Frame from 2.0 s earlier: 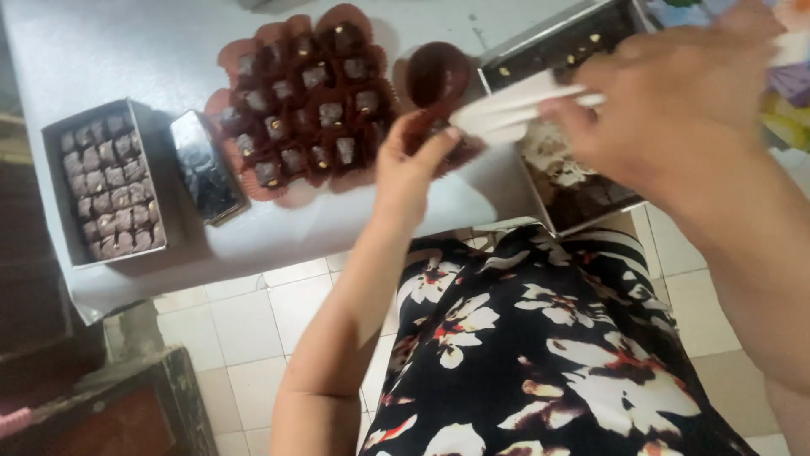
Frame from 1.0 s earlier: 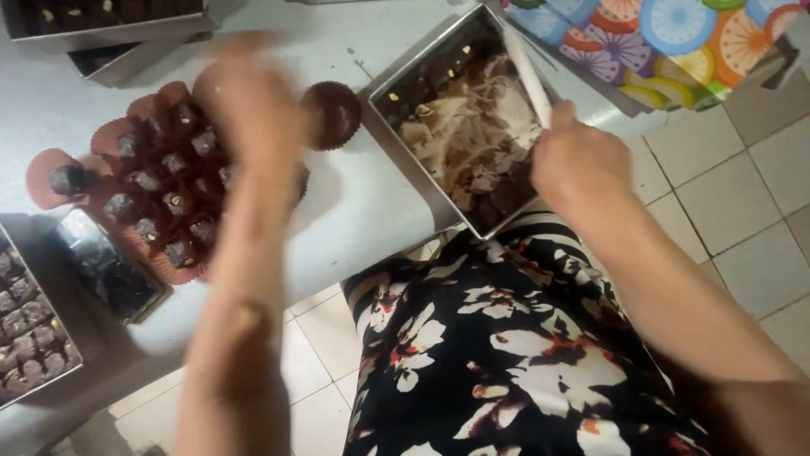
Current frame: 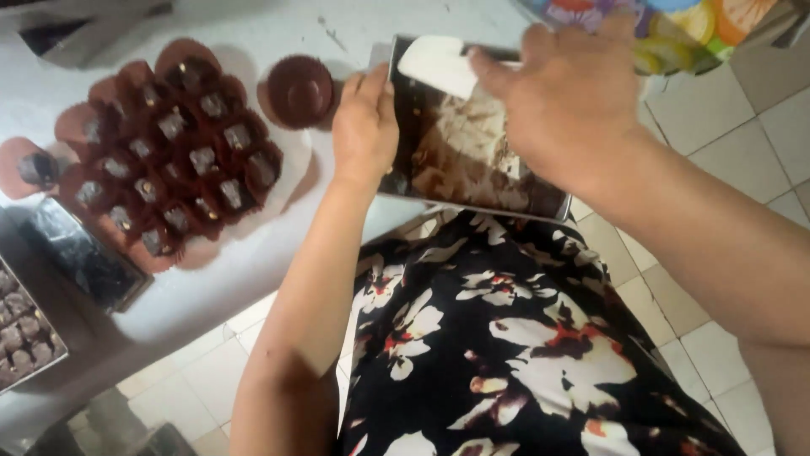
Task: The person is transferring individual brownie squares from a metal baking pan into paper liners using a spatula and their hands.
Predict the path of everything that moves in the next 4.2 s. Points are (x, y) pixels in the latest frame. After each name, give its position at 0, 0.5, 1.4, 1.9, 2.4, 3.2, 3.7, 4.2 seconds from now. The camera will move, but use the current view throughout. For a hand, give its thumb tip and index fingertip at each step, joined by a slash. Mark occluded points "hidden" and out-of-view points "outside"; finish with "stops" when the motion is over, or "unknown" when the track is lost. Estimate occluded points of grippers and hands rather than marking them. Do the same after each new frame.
white spatula: (443, 66) (430, 63) (471, 79) (453, 71) (443, 66) (473, 52) (435, 85) (411, 110)
brownie square: hidden hidden (405, 63) (405, 63) (396, 66) (424, 40) (383, 74) (360, 103)
brown paper liner: hidden hidden hidden hidden hidden (308, 96) (318, 81) (318, 83)
left hand: (384, 93)/(386, 68) (378, 93)/(380, 69) (381, 93)/(375, 60) (379, 97)/(382, 48) (373, 91)/(376, 59) (291, 89)/(275, 66) (286, 82)/(271, 55) (277, 86)/(276, 85)
right hand: (520, 102)/(478, 57) (507, 81)/(469, 48) (541, 105)/(529, 99) (514, 93)/(486, 103) (489, 81)/(493, 92) (515, 67)/(521, 98) (486, 99)/(496, 130) (461, 121)/(464, 147)

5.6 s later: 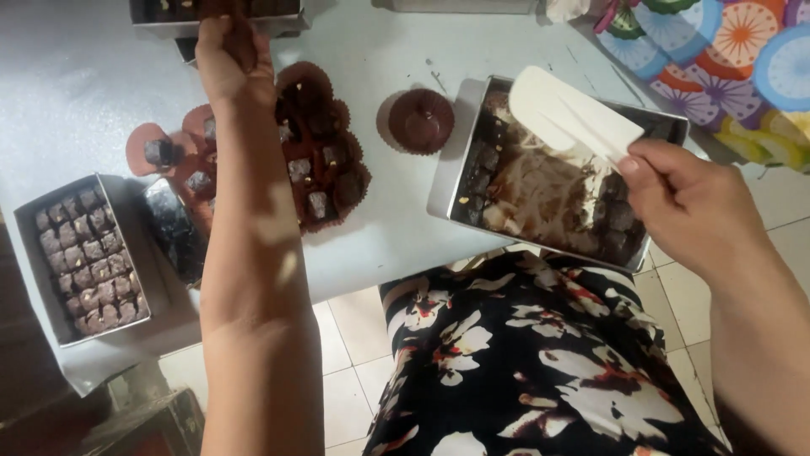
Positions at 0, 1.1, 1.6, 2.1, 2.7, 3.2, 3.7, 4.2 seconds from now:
white spatula: (576, 117) (524, 134) (505, 126) (500, 146) (485, 163) (558, 141) (522, 141) (509, 141)
metal baking pan: (567, 175) (567, 175) (561, 173) (551, 165) (555, 159) stops
brownie square: (238, 44) (279, 49) (290, 55) stops
brown paper liner: (235, 42) (285, 45) stops
brown paper liner: hidden hidden hidden hidden (412, 104) (382, 89) (402, 95) (377, 102)
left hand: (225, 21)/(225, 32) (262, 47)/(271, 30) (454, 166)/(452, 145) (449, 169)/(447, 148) (386, 111)/(380, 93) (359, 102)/(357, 81) (367, 95)/(371, 90) (363, 101)/(362, 103)
right hand: (633, 166)/(628, 158) (598, 145)/(567, 131) (562, 135)/(570, 153) (587, 156)/(571, 178) (538, 197)/(538, 194) (613, 159)/(604, 142) (572, 153)/(556, 140) (561, 155)/(552, 138)

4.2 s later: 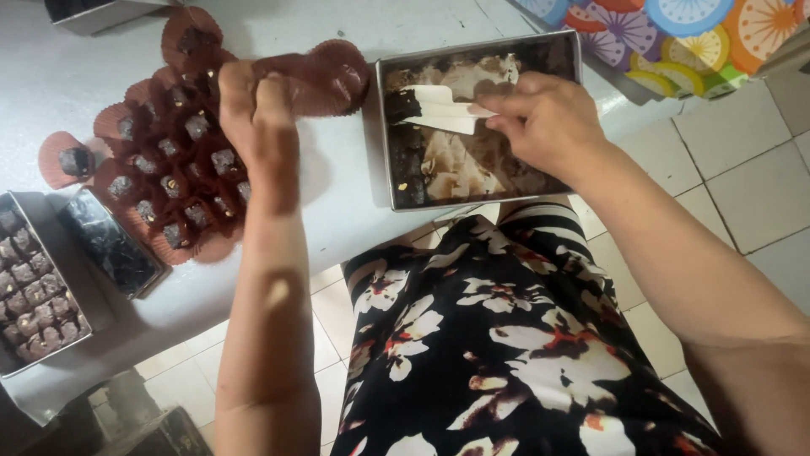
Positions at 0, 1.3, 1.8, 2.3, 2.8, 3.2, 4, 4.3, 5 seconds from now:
white spatula: (440, 110) (436, 106) (482, 64) (453, 141) (402, 145) (438, 146) (475, 145) (439, 128) (470, 110)
brownie square: (402, 106) (388, 98) hidden hidden hidden hidden (195, 46) stops
brown paper liner: (294, 84) (386, 88) (209, 65) hidden hidden hidden (190, 46) stops
brownie square: (405, 137) (405, 137) (405, 137) (405, 137) (405, 137) (405, 137) (405, 137) (397, 127) (423, 97)
left hand: (276, 83)/(273, 85) (359, 100)/(347, 102) (216, 71)/(201, 54) (147, 54)/(129, 45) (396, 182)/(388, 148) (404, 181)/(392, 149) (382, 175)/(373, 130) (378, 171)/(371, 128) (319, 80)/(296, 52)
right hand: (492, 118)/(482, 102) (496, 118)/(487, 108) (547, 94)/(548, 67) (512, 148)/(512, 131) (460, 146)/(462, 143) (527, 139)/(500, 138) (514, 153)/(535, 141) (469, 134)/(476, 127) (515, 125)/(515, 107)

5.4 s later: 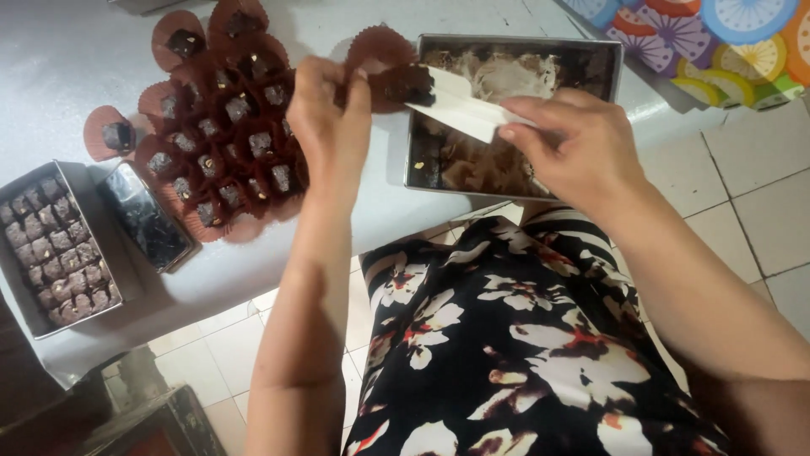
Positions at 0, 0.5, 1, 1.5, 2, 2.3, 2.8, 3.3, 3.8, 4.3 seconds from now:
white spatula: (461, 105) (431, 106) (526, 99) (497, 146) (426, 148) (474, 135) (441, 175) (490, 148) (464, 134) (477, 113)
brownie square: (413, 85) (377, 93) (146, 58) (146, 62) stops
brown paper liner: (377, 84) (369, 98) (140, 52) (140, 59) (140, 66) stops
brownie square: (427, 143) (427, 143) (427, 143) (427, 143) (427, 143) (427, 143) (427, 143) (427, 143) (425, 131) (437, 100)
left hand: (358, 82)/(349, 78) (395, 98)/(350, 85) (182, 57)/(128, 37) (174, 57)/(162, 33) (406, 171)/(405, 133) (406, 166)/(405, 135) (419, 179)/(414, 149) (403, 168)/(400, 130) (403, 166)/(414, 129) (350, 63)/(338, 44)
right hand: (505, 130)/(504, 104) (452, 124)/(474, 99) (581, 127)/(591, 101) (555, 158)/(557, 140) (479, 149)/(481, 156) (515, 152)/(543, 150) (494, 195)/(496, 197) (532, 164)/(539, 140) (504, 142)/(499, 132) (523, 137)/(523, 116)

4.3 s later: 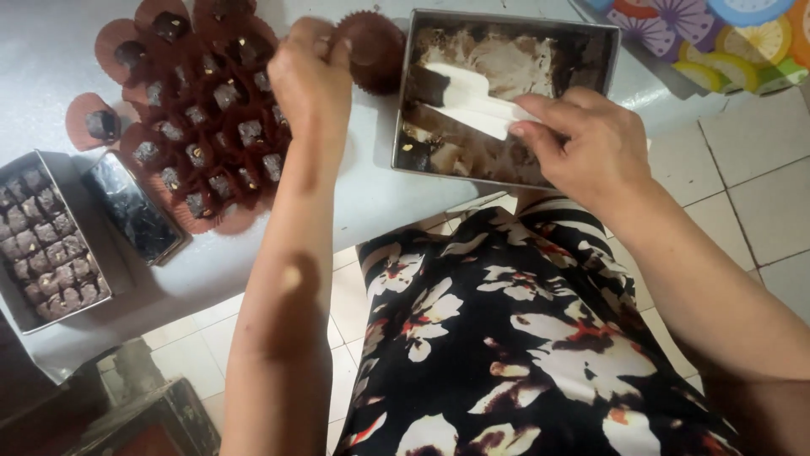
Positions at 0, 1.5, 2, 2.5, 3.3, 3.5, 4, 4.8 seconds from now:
white spatula: (471, 100) (571, 98) (489, 134) (417, 145) (442, 162) (495, 152) (454, 147) (458, 138)
brownie square: (429, 86) (128, 123) (119, 101) (109, 74) stops
brown paper liner: (367, 48) (128, 116) (116, 96) (101, 72) stops
brownie square: (413, 155) (413, 155) (413, 155) (413, 155) (413, 155) (413, 155) (408, 143) (408, 114)
left hand: (340, 49)/(327, 29) (115, 85)/(112, 69) (150, 80)/(90, 63) (431, 176)/(390, 123) (431, 174)/(388, 123) (432, 174)/(391, 125) (430, 173)/(384, 122) (357, 60)/(326, 36)
right hand: (518, 124)/(517, 103) (625, 132)/(632, 114) (546, 137)/(547, 120) (467, 133)/(471, 135) (485, 161)/(504, 188) (538, 164)/(550, 149) (482, 162)/(488, 154) (504, 155)/(501, 128)

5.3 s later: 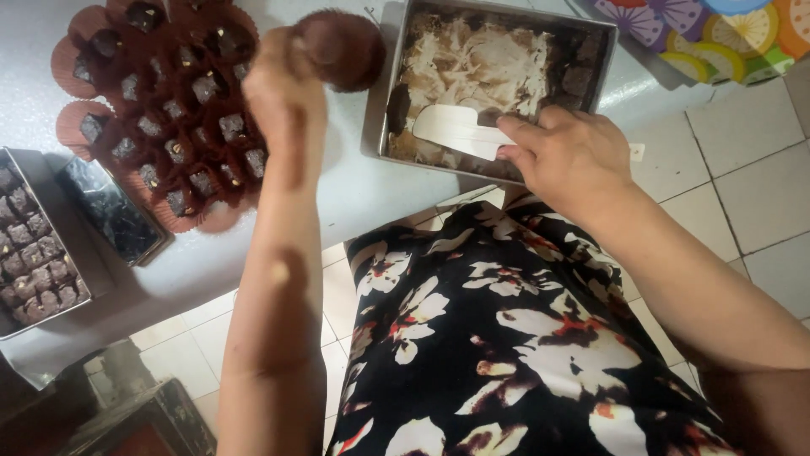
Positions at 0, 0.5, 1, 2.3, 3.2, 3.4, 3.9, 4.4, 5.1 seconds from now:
white spatula: (461, 132) (452, 130) (488, 109) (476, 166) (518, 60) (498, 54) (459, 42) (424, 87) (431, 78)
metal baking pan: (496, 96) (496, 96) (496, 96) (496, 96) (512, 108) (518, 109) (508, 110) (507, 105) (498, 97)
brownie square: (399, 108) (409, 114) (441, 83) (3, 87) (49, 104) stops
brown paper liner: (329, 44) (440, 196) (375, 129) (11, 85) (36, 102) stops
left hand: (290, 52)/(300, 37) (425, 158)/(423, 146) (352, 121)/(334, 120) (34, 98)/(40, 90) (418, 69)/(413, 34) (415, 100)/(410, 72) (406, 114)/(400, 89) stops
right hand: (504, 147)/(500, 124) (483, 148)/(480, 127) (525, 142)/(517, 116) (522, 193)/(513, 164) (569, 94)/(561, 73) (567, 99)/(546, 64) (516, 66)/(518, 65) (463, 106)/(466, 74) (491, 88)/(499, 99)

